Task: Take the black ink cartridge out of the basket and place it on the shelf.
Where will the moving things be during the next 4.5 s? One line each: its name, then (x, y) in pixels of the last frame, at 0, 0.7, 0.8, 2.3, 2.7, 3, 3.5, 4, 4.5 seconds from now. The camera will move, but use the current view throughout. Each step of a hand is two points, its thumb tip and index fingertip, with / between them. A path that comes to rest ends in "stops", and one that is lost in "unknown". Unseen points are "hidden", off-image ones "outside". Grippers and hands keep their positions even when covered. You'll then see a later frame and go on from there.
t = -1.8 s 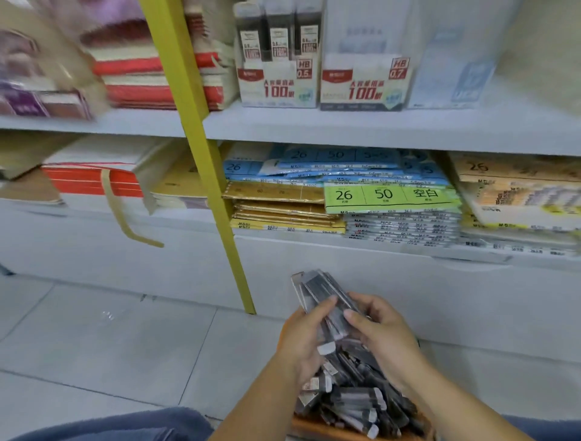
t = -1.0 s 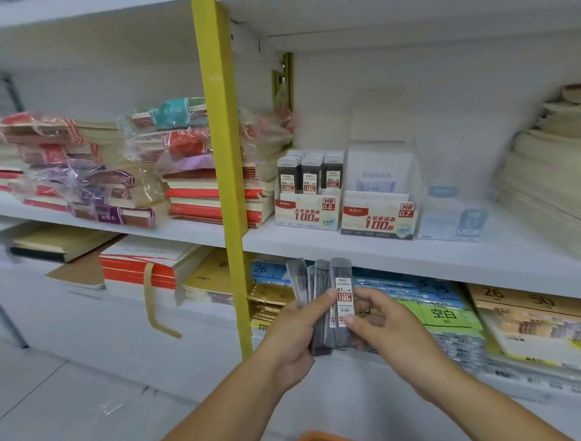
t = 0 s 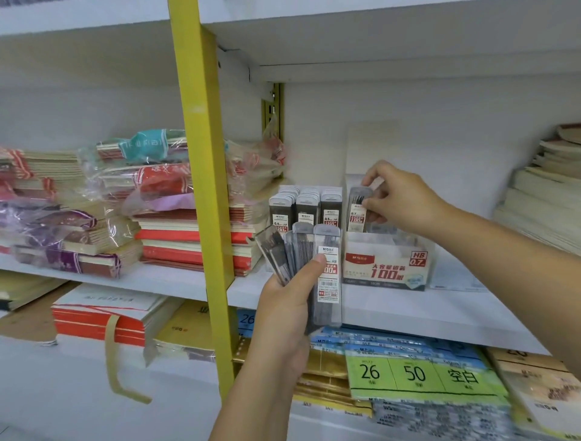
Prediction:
bunch of pencil lead cases: (300, 268) (309, 282) (307, 282) (320, 299) (331, 310) (323, 306) (298, 279) (293, 278) (315, 289)
black pencil lead case: (328, 275) (344, 285) (351, 275) (358, 218) (358, 218) (358, 218) (358, 218) hidden hidden
black pencil lead case: hidden (321, 285) (320, 287) (340, 306) (386, 283) (379, 297) (398, 187) (356, 218) (356, 223)
black pencil lead case: hidden hidden hidden hidden (337, 323) (328, 318) (308, 289) (305, 286) (334, 306)
left hand: (324, 256)/(326, 250) (344, 270)/(350, 264) (340, 271)/(348, 265) (362, 288)/(364, 284) (382, 313)/(370, 305) (363, 325)/(360, 303) (324, 272)/(330, 280) (314, 271)/(315, 261) (351, 286)/(355, 275)
right hand: (362, 202)/(362, 188) (349, 249)/(343, 229) (358, 241)/(357, 223) (347, 274)/(339, 262) (391, 275)/(376, 252) (391, 258)/(379, 237) (418, 169)/(424, 151) (355, 198)/(356, 191) (354, 265)/(341, 249)

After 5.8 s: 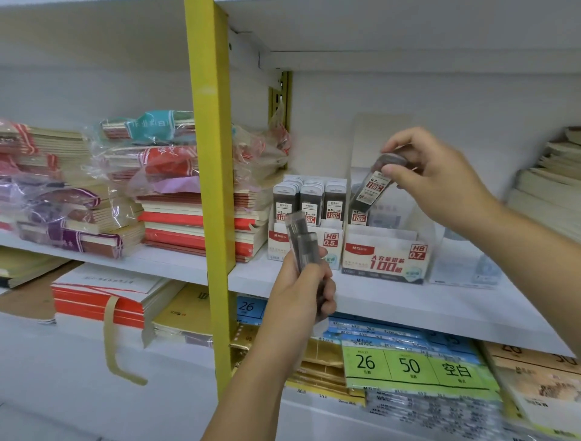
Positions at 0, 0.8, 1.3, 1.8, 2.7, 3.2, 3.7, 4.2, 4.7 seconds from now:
bunch of pencil lead cases: (305, 253) (309, 270) hidden hidden hidden hidden hidden hidden hidden
black pencil lead case: (375, 185) (359, 211) stops
black pencil lead case: hidden (323, 281) (369, 288) (378, 301) (333, 188) (332, 209) (331, 217) stops
black pencil lead case: hidden (296, 254) (338, 286) (303, 275) (263, 250) (272, 249) (341, 292) (344, 300) (347, 196)
left hand: (327, 270)/(333, 257) (327, 262)/(333, 255) (366, 289)/(374, 284) (351, 287)/(336, 274) (271, 247)/(283, 250) (278, 249)/(288, 250) (327, 292)/(339, 290) (314, 297)/(312, 275) (309, 247)/(297, 204)
right hand: (380, 167)/(382, 154) (371, 188)/(361, 175) (387, 262)/(380, 249) (393, 311)/(397, 293) (332, 178)/(330, 154) (336, 183)/(334, 170) (363, 273)/(353, 269) (360, 309)/(355, 283) (346, 196)/(353, 157)

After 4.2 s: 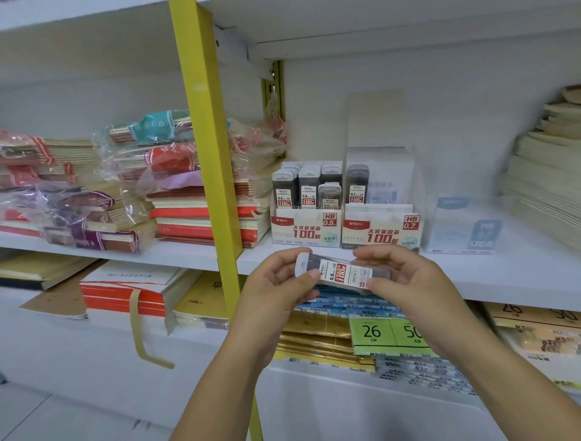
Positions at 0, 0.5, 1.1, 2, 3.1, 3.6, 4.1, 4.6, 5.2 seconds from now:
black pencil lead case: (343, 273) (340, 176) (330, 194) stops
bunch of pencil lead cases: hidden hidden hidden hidden hidden outside outside outside (365, 400)
left hand: (316, 273)/(313, 253) (309, 227)/(295, 189) (308, 235)/(298, 196) (331, 376)/(340, 351) outside outside outside outside (370, 385)/(371, 387)
right hand: (360, 280)/(352, 256) (338, 175)/(338, 138) (328, 181)/(324, 166) (382, 303)/(369, 292) outside outside outside outside (393, 397)/(373, 380)

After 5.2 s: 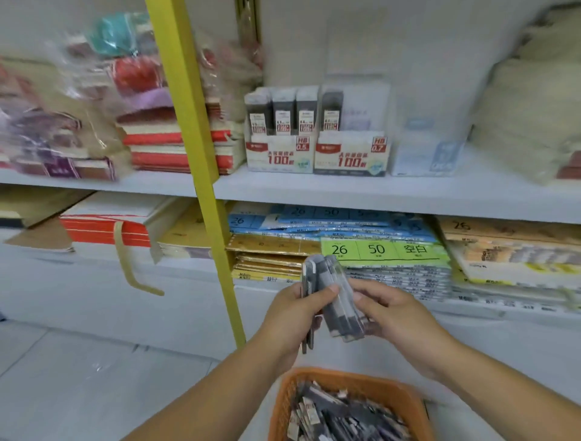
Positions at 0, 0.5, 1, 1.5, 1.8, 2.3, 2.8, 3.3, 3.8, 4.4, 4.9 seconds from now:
bunch of pencil lead cases: (329, 298) (323, 238) (298, 191) (291, 163) (292, 165) (304, 175) (316, 197) (303, 196) (294, 180) (298, 186) (311, 202)
black pencil lead case: hidden (349, 232) (363, 150) (354, 97) (353, 119) (351, 108) (351, 108) (351, 108) hidden hidden hidden
black pencil lead case: hidden (322, 239) (304, 190) (300, 165) (301, 167) (316, 173) (356, 157) (351, 161) (359, 91) (352, 112) (352, 112)
black pencil lead case: hidden hidden hidden hidden hidden hidden (323, 200) (310, 199) (302, 183) (306, 189) (335, 202)
left hand: (334, 287)/(335, 291) (338, 225)/(338, 216) (313, 169)/(313, 167) (303, 142)/(304, 142) (307, 145)/(307, 145) (331, 159)/(324, 153) (332, 174)/(337, 173) (315, 169)/(319, 171) (301, 154)/(306, 151) (309, 160)/(312, 157) (340, 182)/(347, 184)
right hand: (351, 293)/(335, 281) (333, 234)/(343, 189) (356, 139)/(351, 128) (353, 78)/(349, 62) (350, 96)/(349, 85) (318, 132)/(315, 122) (359, 124)/(359, 111) (367, 140)/(358, 114) (369, 67)/(367, 46) (352, 92)/(341, 87) (347, 169)/(336, 154)

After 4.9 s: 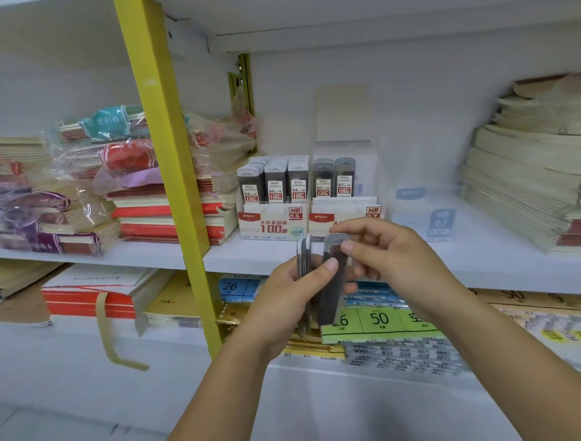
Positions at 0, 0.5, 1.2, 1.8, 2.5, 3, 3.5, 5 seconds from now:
bunch of pencil lead cases: (307, 280) (306, 263) (276, 238) (291, 247) (320, 267) hidden hidden hidden
black pencil lead case: (332, 278) (345, 267) (345, 163) (342, 182) (342, 182) (342, 182) hidden hidden
black pencil lead case: hidden hidden hidden (296, 252) (345, 262) (309, 161) (296, 186) hidden
black pencil lead case: hidden hidden hidden hidden (316, 267) (254, 242) (242, 239) (294, 167)
left hand: (336, 261)/(343, 258) (340, 275)/(330, 269) (299, 226)/(298, 233) (321, 249)/(309, 241) (345, 275)/(338, 267) (289, 235)/(269, 243) (278, 234)/(258, 240) (277, 231)/(256, 194)
right hand: (342, 245)/(330, 232) (357, 238)/(351, 216) (351, 142)/(343, 131) (339, 183)/(329, 179) (358, 231)/(353, 212) (325, 143)/(330, 130) (299, 170)/(294, 160) (298, 148)/(294, 136)

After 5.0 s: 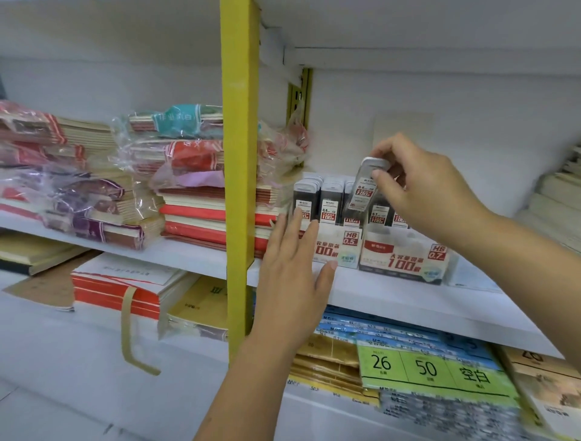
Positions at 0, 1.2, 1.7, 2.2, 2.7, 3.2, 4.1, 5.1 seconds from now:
black pencil lead case: (363, 191) hidden hidden hidden hidden hidden (354, 212) (354, 212)
bunch of pencil lead cases: hidden hidden outside outside outside outside (371, 338) (262, 266)
black pencil lead case: hidden hidden hidden hidden hidden outside (405, 323) (331, 189)
left hand: (332, 255)/(314, 212) outside outside outside outside outside (375, 328)/(381, 319) (273, 255)/(277, 247)
right hand: (371, 172)/(369, 159) outside outside outside outside outside (422, 362)/(409, 337) (336, 167)/(335, 157)

